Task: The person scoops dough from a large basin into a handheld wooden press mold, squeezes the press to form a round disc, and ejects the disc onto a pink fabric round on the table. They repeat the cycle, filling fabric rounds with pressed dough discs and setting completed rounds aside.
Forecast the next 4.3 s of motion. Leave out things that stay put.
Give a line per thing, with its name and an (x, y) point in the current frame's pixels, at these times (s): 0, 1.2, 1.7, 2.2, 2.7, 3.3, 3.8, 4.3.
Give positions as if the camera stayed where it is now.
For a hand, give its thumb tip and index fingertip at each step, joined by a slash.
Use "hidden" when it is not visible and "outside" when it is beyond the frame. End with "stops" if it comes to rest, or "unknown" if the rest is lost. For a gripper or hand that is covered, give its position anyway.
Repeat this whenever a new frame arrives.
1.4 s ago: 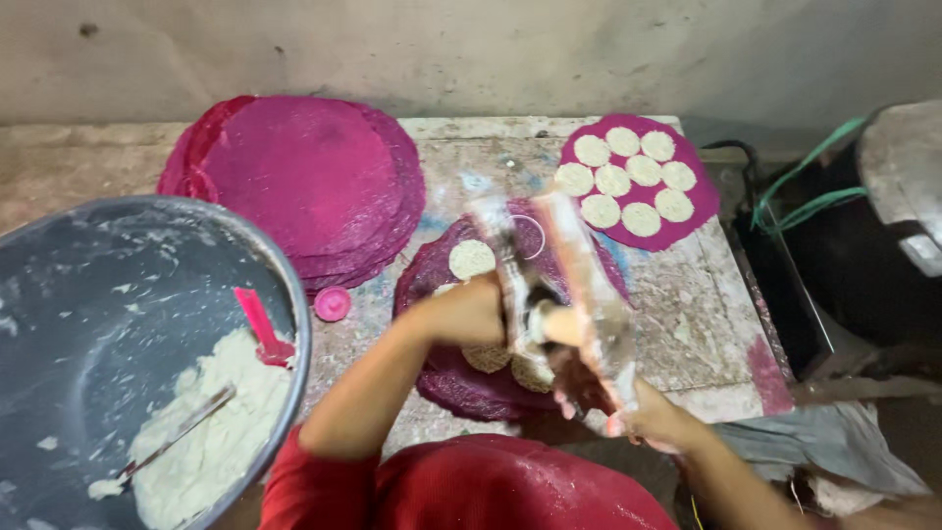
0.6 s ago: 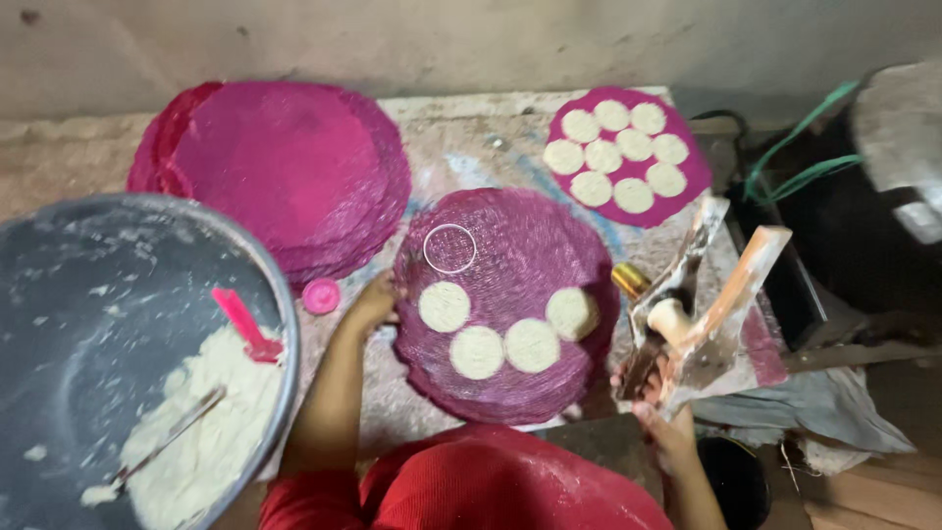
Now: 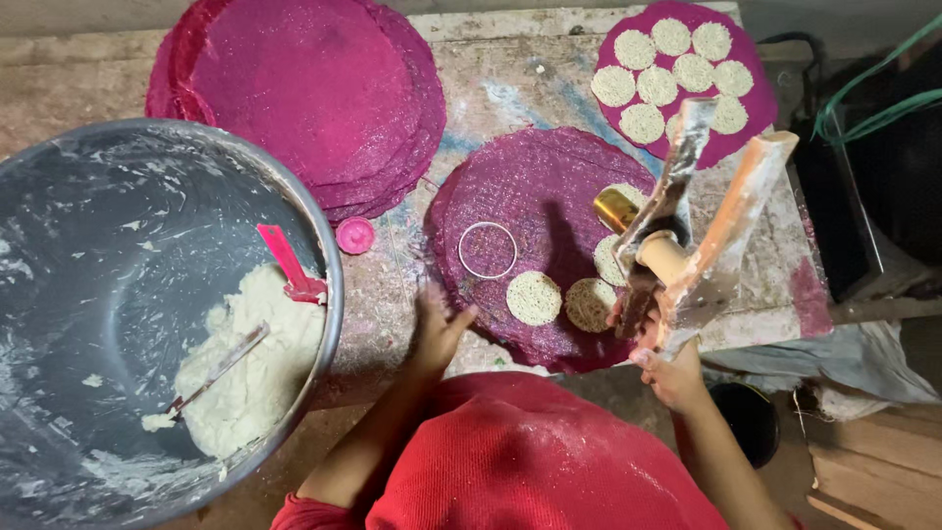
wooden press half with plunger: (702, 268) (553, 222) (507, 219) (506, 204) (520, 202) (544, 206) (744, 226) (812, 274)
wooden press half with brass cylinder: (648, 240) (522, 255) (490, 250) (484, 225) (500, 227) (508, 220) (682, 221) (744, 261)
white plastic ring: (487, 250) (487, 250) (487, 250) (487, 250) (487, 250) (487, 250) (514, 239) (570, 247)
left hand: (473, 305)/(433, 279) (423, 171)/(437, 152) (383, 175)/(404, 167) (392, 131)/(404, 136) (408, 140)/(422, 139) (457, 171)/(459, 178) (516, 278)/(508, 192) (566, 283)/(582, 200)
right hand: (637, 352)/(640, 287) (603, 236)/(598, 291) (549, 235)/(576, 290) (542, 226)/(557, 256) (557, 219)/(576, 256) (584, 255)/(568, 238) (750, 296)/(676, 270) (807, 350)/(749, 297)

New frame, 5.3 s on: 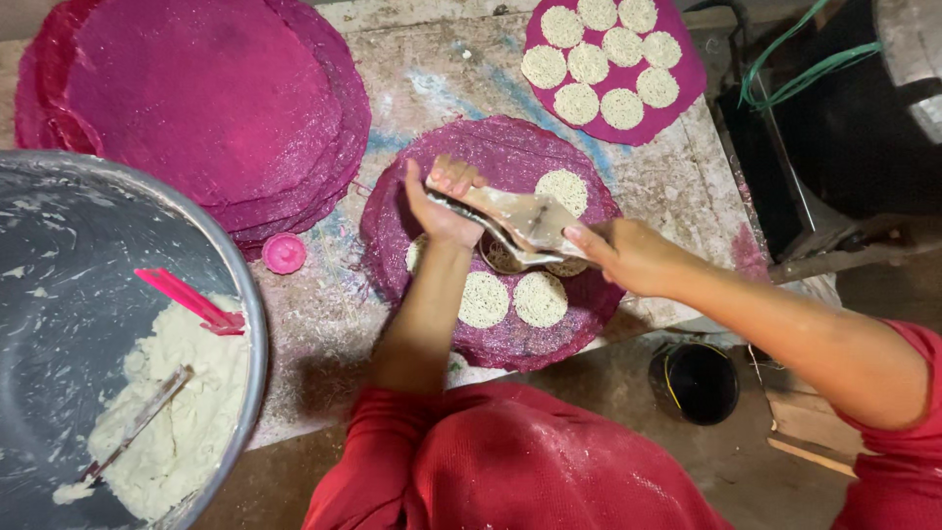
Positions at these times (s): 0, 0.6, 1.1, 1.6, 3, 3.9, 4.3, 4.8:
wooden press half with plunger: (536, 221) (523, 218) (542, 192) (553, 180) (535, 253) outside outside outside
wooden press half with brass cylinder: (518, 247) (506, 241) (524, 213) (532, 201) (507, 279) outside outside outside
white plastic ring: (506, 249) (506, 249) (506, 249) (511, 247) hidden (433, 189) stops
left hand: (402, 151)/(434, 176) (397, 148)/(427, 162) (411, 118)/(440, 141) (477, 186)/(488, 191) (515, 310)/(512, 202) outside outside outside
right hand: (572, 233)/(590, 263) (563, 227)/(580, 261) (575, 204)/(587, 224) (593, 196)/(595, 221) (579, 317)/(580, 300) outside/(221, 489) outside (46, 379)/(72, 353)

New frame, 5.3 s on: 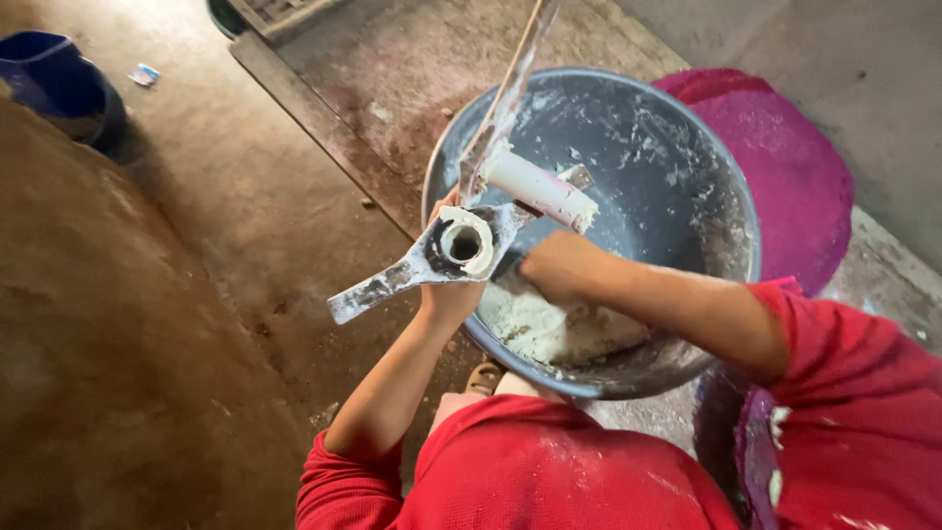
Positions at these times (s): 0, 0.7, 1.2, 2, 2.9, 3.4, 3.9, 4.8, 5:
wooden press half with plunger: (489, 147) (625, 206) (593, 203) (556, 134) (619, 228) (590, 191) (570, 133) (575, 88) (846, 305)
wooden press half with brass cylinder: (461, 244) (552, 276) (528, 263) (537, 230) (540, 279) (527, 264) (529, 239) (499, 201) (668, 347)
long dough-covered knife: (508, 269) (669, 276) (635, 287) (593, 275) (643, 279) (636, 276) (595, 217) (513, 300) (502, 311)
left hand: (501, 237)/(469, 190) (575, 284)/(586, 221) (565, 281)/(552, 241) (545, 226)/(538, 186) (579, 302)/(590, 257) (563, 263)/(556, 203) (555, 223)/(543, 188) (536, 233)/(537, 185) (680, 374)/(698, 332)
right hand: (552, 283)/(550, 280) (725, 292)/(696, 298) (721, 328)/(699, 304) (617, 310)/(612, 281) (729, 304)/(709, 290) (734, 303)/(716, 287) (654, 270)/(644, 234) (609, 285)/(600, 231) (905, 348)/(844, 238)

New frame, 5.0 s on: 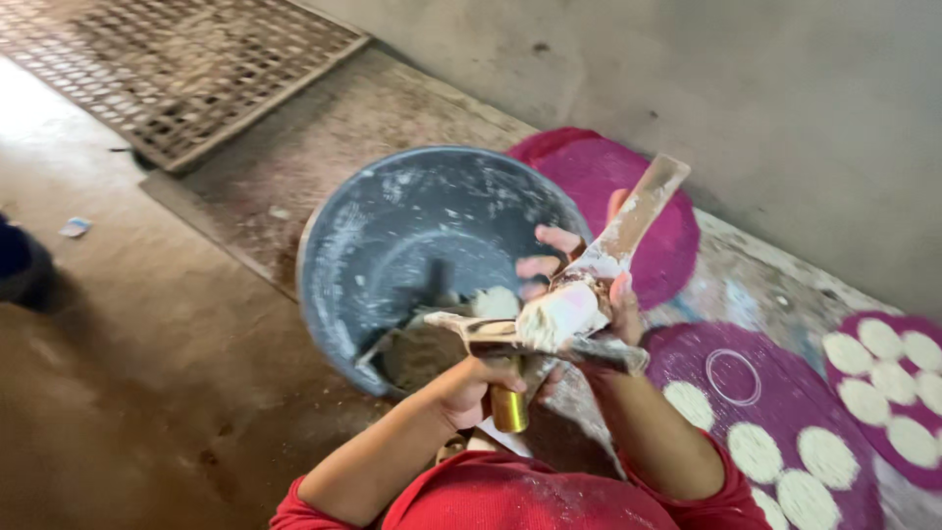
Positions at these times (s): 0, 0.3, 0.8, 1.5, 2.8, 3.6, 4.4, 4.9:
wooden press half with plunger: (596, 272) (737, 426) (828, 493) outside outside (777, 423) (758, 400) (768, 408)
wooden press half with brass cylinder: (508, 346) (579, 398) (749, 486) outside (899, 526) (737, 429) (722, 399) (733, 415)
white plastic ring: (733, 377) (733, 377) (733, 377) (733, 377) (696, 427) stops
purple mesh mat stack: (754, 434) (754, 434) (754, 434) (738, 462) (757, 454) stops
left hand: (518, 366)/(532, 329) (611, 437)/(606, 395) (766, 519)/(785, 484) (678, 370)/(678, 369) (671, 452)/(676, 447) (684, 314)/(701, 321) (694, 293)/(705, 305) (695, 304)/(709, 315)
right hand: (631, 291)/(586, 225) (713, 438)/(748, 387) outside/(802, 481) outside outside (821, 475)/outside (783, 441)/(764, 471) (797, 452)/(780, 492)

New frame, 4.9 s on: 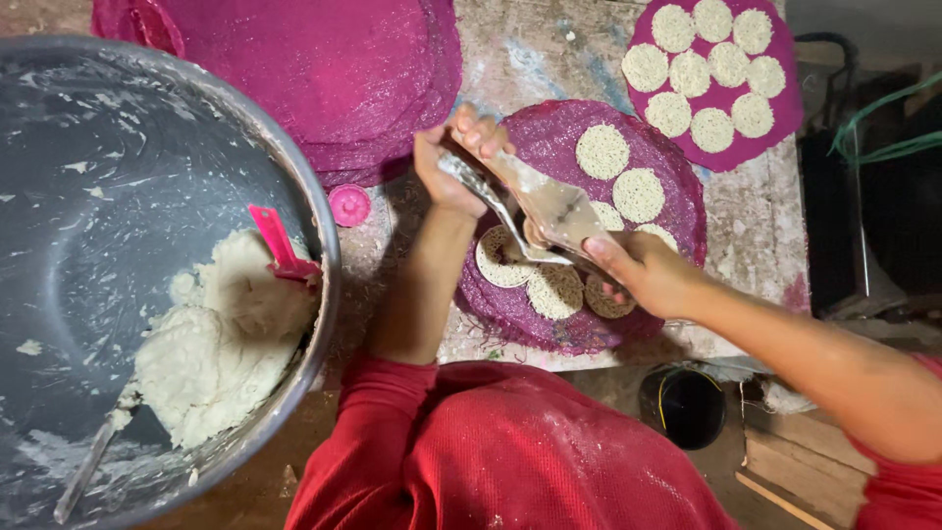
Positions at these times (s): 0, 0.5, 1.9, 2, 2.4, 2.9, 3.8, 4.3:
wooden press half with plunger: (556, 211) (543, 213) (818, 297) (820, 297) (820, 301) (824, 293) (564, 175) (575, 160)
wooden press half with brass cylinder: (527, 238) (509, 233) (755, 261) (758, 264) (763, 262) (762, 258) (542, 204) (557, 182)
white plastic ring: (506, 256) (506, 256) (513, 258) (512, 258) (513, 258) (544, 206) stops
left hand: (437, 126)/(458, 133) (424, 109)/(467, 116) (505, 242)/(503, 226) (509, 269)/(510, 216) (507, 297)/(512, 214) (550, 232)/(546, 157) (430, 87)/(469, 112) (456, 65)/(485, 94)
right hand: (594, 243)/(596, 277) (572, 255)/(567, 259) (780, 357)/(742, 304) (785, 358)/(736, 311) (785, 356)/(742, 313) (793, 354)/(724, 306) (603, 196)/(616, 236) (612, 181)/(617, 197)

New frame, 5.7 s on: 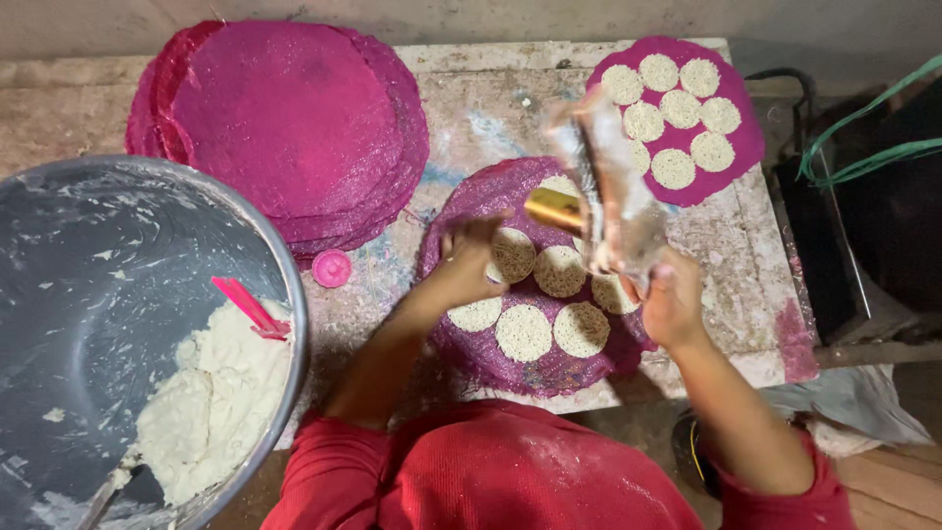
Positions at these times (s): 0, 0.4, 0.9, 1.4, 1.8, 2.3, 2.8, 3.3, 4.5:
wooden press half with plunger: (630, 209) (754, 282) (630, 306) outside outside outside outside outside outside
wooden press half with brass cylinder: (592, 221) (712, 281) (593, 297) outside outside outside outside outside outside
white plastic ring: (508, 255) (508, 203) (501, 189) stops
long dough-covered knife: (106, 496) (106, 496) (106, 496) (106, 496) (115, 479) (124, 459) (133, 442) (126, 338) (91, 374)
left hand: (507, 291)/(506, 211) (514, 238)/(501, 153) (553, 330)/(595, 257) outside/(377, 522) outside outside outside outside outside
right hand: (666, 271)/(637, 278) (761, 345)/(699, 336) (624, 376)/(634, 359) outside/(436, 499) outside/(278, 483) (58, 433)/(18, 419) (176, 429)/(184, 414) (156, 298)/(162, 297) (112, 348)/(139, 344)

